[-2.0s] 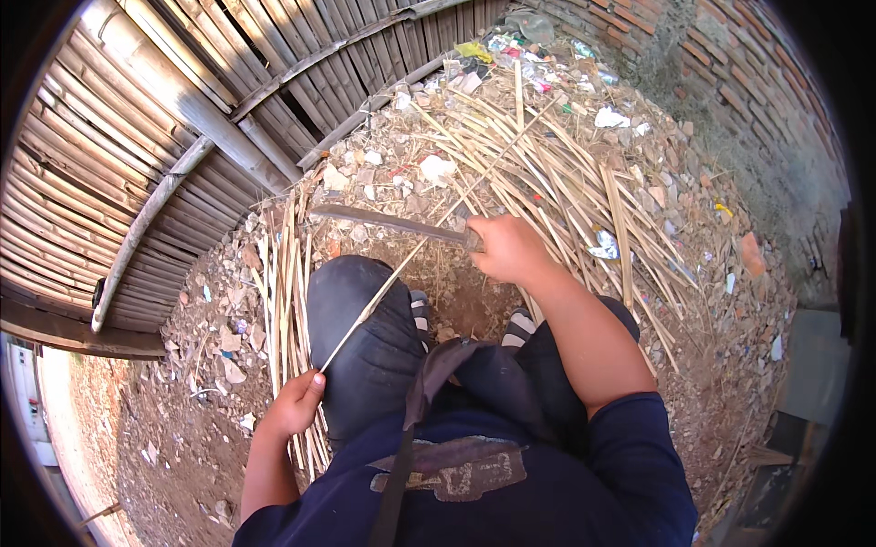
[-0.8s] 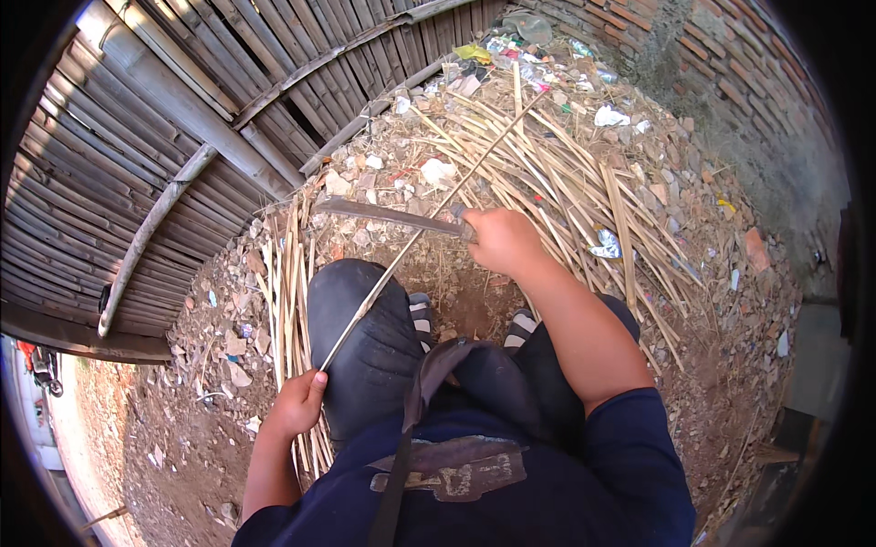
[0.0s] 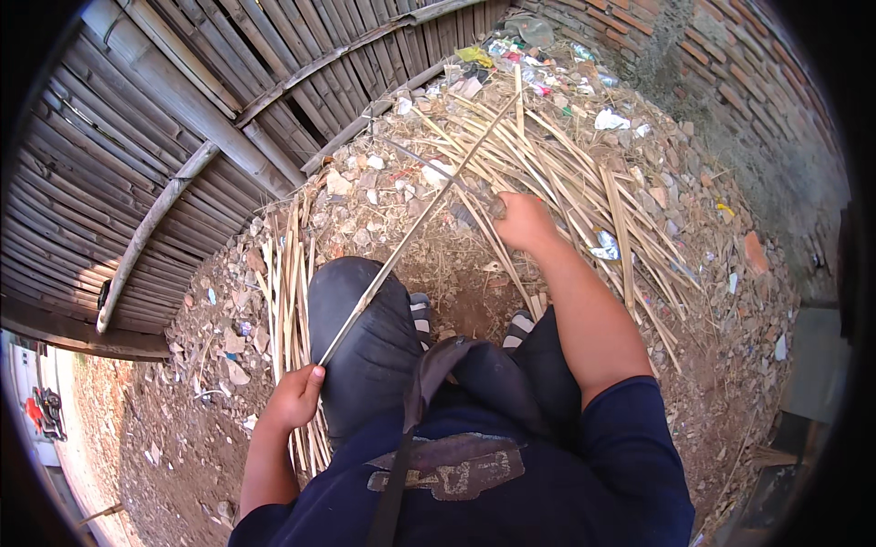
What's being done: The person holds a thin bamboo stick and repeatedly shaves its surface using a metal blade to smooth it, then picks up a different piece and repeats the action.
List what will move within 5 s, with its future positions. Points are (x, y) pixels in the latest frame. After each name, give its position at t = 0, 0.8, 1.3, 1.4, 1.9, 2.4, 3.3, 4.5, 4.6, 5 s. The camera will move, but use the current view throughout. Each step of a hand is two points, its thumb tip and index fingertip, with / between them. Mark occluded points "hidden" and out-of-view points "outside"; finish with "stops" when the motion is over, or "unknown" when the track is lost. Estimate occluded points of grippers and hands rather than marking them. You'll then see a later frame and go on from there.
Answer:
machete with wooden handle: (441, 172) (398, 244) (409, 243) (435, 192) (408, 221) (397, 224) (453, 155) (384, 274) (397, 233) (384, 245)
thin bamboo strip with a node: (413, 230) (411, 251) (418, 261) (416, 255) (414, 243) (411, 252) (419, 245) (413, 256) (414, 255) (405, 248)
left hand: (321, 369)/(315, 388) (325, 372)/(317, 388) (320, 391)/(313, 409) (318, 396)/(312, 415) (321, 392)/(314, 410) (321, 396)/(314, 411) (319, 391)/(311, 405) (329, 388)/(321, 401) stops
right hand: (492, 224)/(492, 210) (477, 248)/(471, 234) (488, 249)/(484, 238) (501, 236)/(499, 226) (476, 252)/(475, 238) (478, 243)/(474, 232) (515, 213)/(513, 194) (464, 276)/(465, 261) (474, 262)/(474, 248) (460, 268)/(459, 255)

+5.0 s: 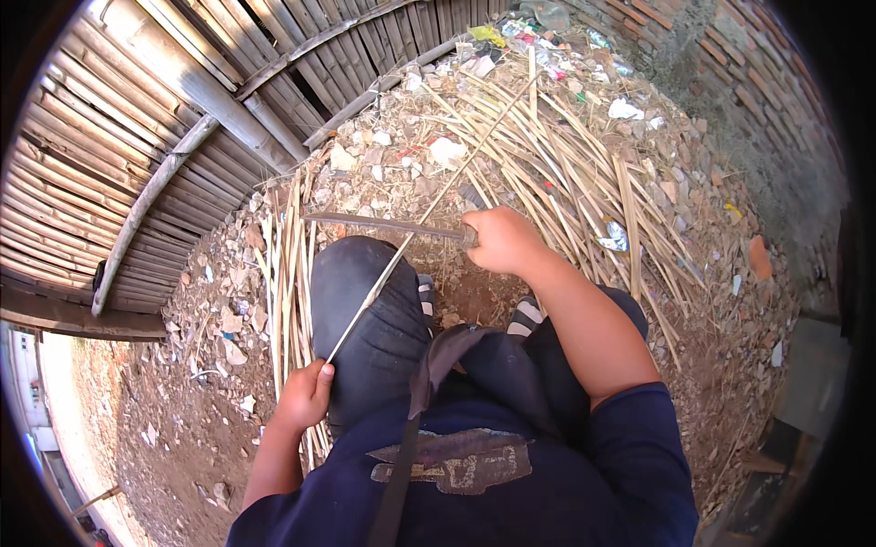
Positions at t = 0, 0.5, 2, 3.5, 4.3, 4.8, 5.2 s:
machete with wooden handle: (394, 226) (449, 175) (489, 119) (402, 223) (438, 168) (419, 187) (446, 161)
thin bamboo strip with a node: (415, 230) (436, 245) (467, 226) (415, 249) (414, 238) (406, 243) (411, 247)
left hand: (330, 367)/(322, 384) (335, 369)/(322, 382) (379, 348)/(354, 323) (338, 354)/(328, 369) (332, 345)/(329, 366) stops
right hand: (473, 253)/(472, 240) (513, 218)/(506, 206) (483, 210)/(479, 203) (476, 245)/(474, 230) (492, 222)/(499, 209) (490, 229)/(489, 212) (506, 215)/(510, 201)

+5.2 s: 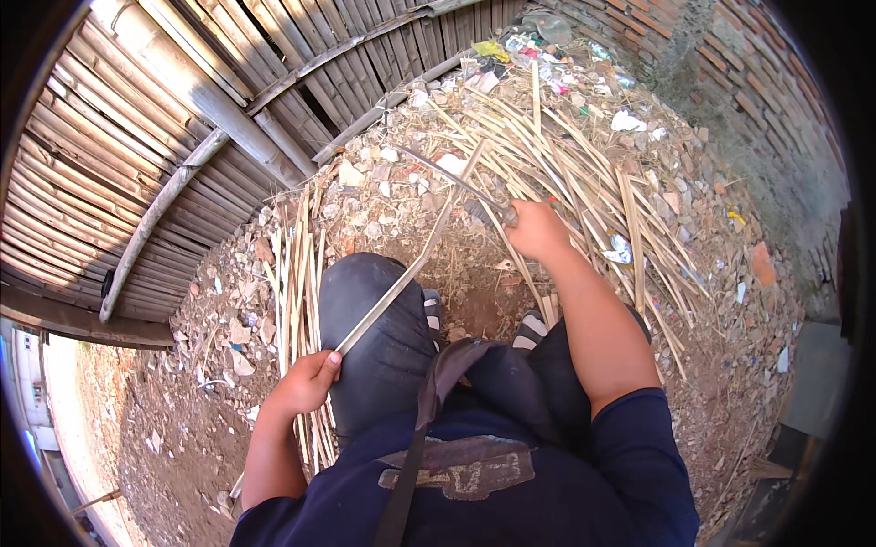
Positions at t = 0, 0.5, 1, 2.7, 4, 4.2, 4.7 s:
machete with wooden handle: (452, 178) (417, 237) (404, 249) (460, 146) (653, 133) (636, 233) (598, 321)
thin bamboo strip with a node: (419, 261) (423, 258) (405, 247) (446, 261) (294, 391) (291, 373) hidden
left hand: (338, 356)/(334, 379) (337, 357)/(334, 380) (329, 347)/(330, 378) (354, 366)/(346, 390) (331, 446)/(327, 442) (322, 418)/(323, 421) (313, 396)/(313, 397)
right hand: (511, 230)/(515, 216) (500, 244)/(496, 228) (482, 261)/(486, 245) (480, 228)/(497, 224) (624, 178)/(633, 185) (624, 290)/(631, 289) (599, 364)/(609, 360)

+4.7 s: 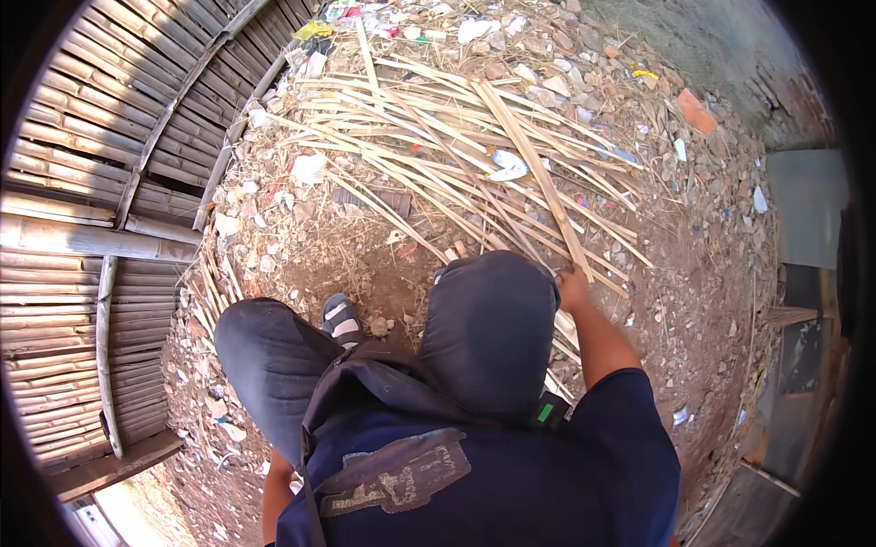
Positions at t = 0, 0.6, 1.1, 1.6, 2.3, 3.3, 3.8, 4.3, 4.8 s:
machete with wooden handle: (527, 246) (524, 235) (538, 242) (559, 214) (598, 140) (477, 141) (508, 148) (572, 170) (606, 186)
wide split bamboo piece: (537, 171) (548, 160) (545, 167) (551, 161) (543, 175) (411, 219) (369, 190) (428, 216) (427, 207)
left hand: (292, 434)/(295, 433) (286, 435)/(289, 434) (288, 434)/(292, 432) (275, 420)/(281, 421) (213, 343)/(215, 338) (442, 343)/(402, 262) (317, 247)/(325, 226) (433, 287)/(406, 253) (443, 294)/(411, 238)
right hand: (547, 290)/(558, 280) (549, 274)/(557, 259) (569, 289)/(566, 273) (580, 287)/(579, 274) (572, 198)/(559, 181) (430, 213)/(423, 196) (479, 224)/(470, 209) (532, 238)/(524, 226) (564, 247)/(555, 233)

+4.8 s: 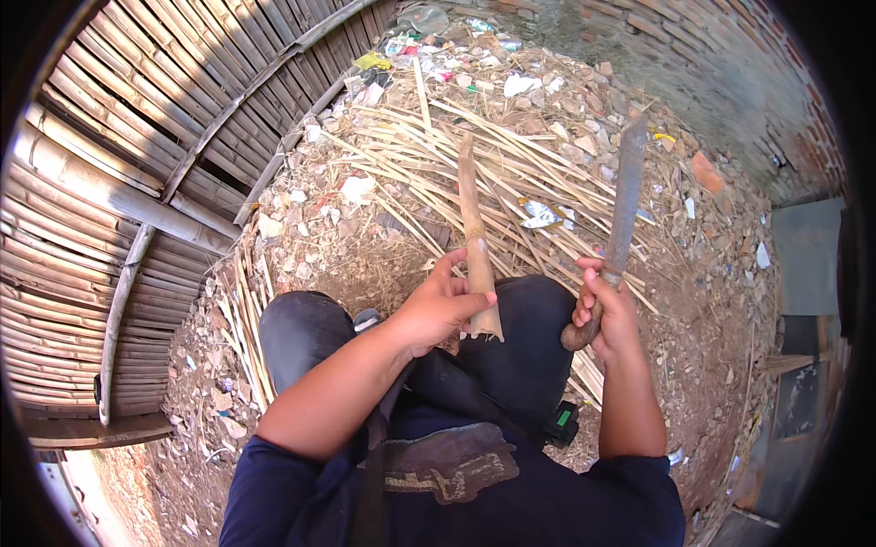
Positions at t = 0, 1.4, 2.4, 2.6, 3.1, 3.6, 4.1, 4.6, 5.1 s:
machete with wooden handle: (623, 226) (633, 239) (545, 269) (538, 270) (547, 299) (563, 305) (622, 287) (581, 240) (520, 154)
wide split bamboo piece: (475, 235) (262, 358) hidden hidden hidden hidden hidden hidden hidden
long thin bamboo strip: (504, 206) (504, 206) (504, 206) (506, 217) (481, 239) (470, 237) (527, 237) (363, 296) (408, 288)
left hand: (493, 299)/(463, 257) (311, 474)/(279, 463) (271, 460)/(269, 458) (270, 464)/(270, 465) (296, 443)/(292, 439) (310, 442)/(308, 437) (225, 330)/(223, 323) (322, 297)/(298, 255) (294, 368)/(286, 352)
right hand: (589, 271)/(581, 262) (605, 280)/(609, 281) (564, 303)/(571, 293) (564, 302)/(570, 292) (569, 337)/(574, 327) (576, 351)/(584, 336) (657, 337)/(667, 322) (644, 312)/(650, 278) (599, 227)/(611, 191)

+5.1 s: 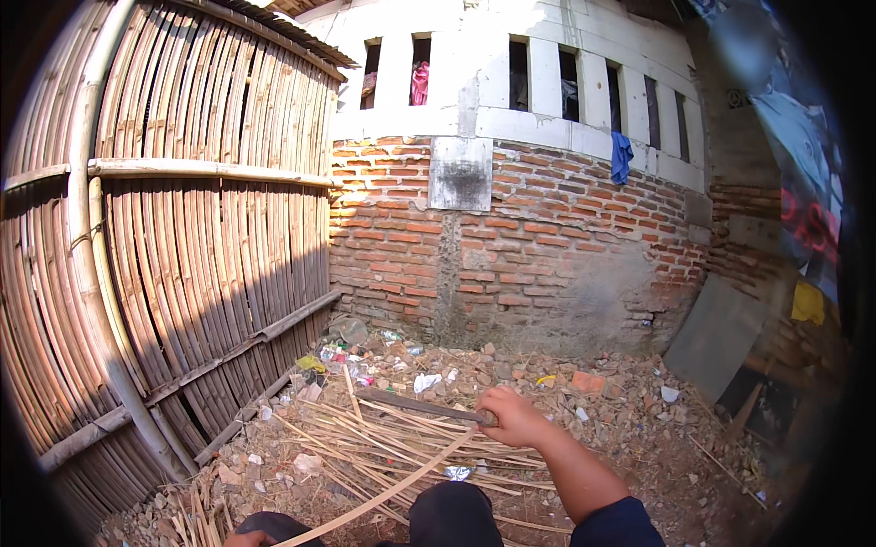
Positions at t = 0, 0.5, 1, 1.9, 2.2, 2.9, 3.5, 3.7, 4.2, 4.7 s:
machete with wooden handle: (427, 408) (306, 466) (298, 517) (288, 497) (293, 466) (304, 473) (305, 464) (297, 476) (295, 490) (302, 462)
long thin bamboo strip: (372, 502) (306, 480) (307, 500) (303, 504) (298, 500) (299, 501) (294, 493) (294, 503) (305, 509) (305, 510)
left hand: outside/(275, 546) outside outside outside outside outside outside outside outside outside
right hand: (474, 428)/(474, 410) (358, 482)/(355, 465) (347, 520)/(346, 506) (342, 504)/(339, 496) (345, 492)/(340, 482) (349, 479)/(344, 463) (349, 462)/(343, 451) (347, 487)/(348, 474) (344, 495)/(348, 482) (346, 495)/(346, 482)

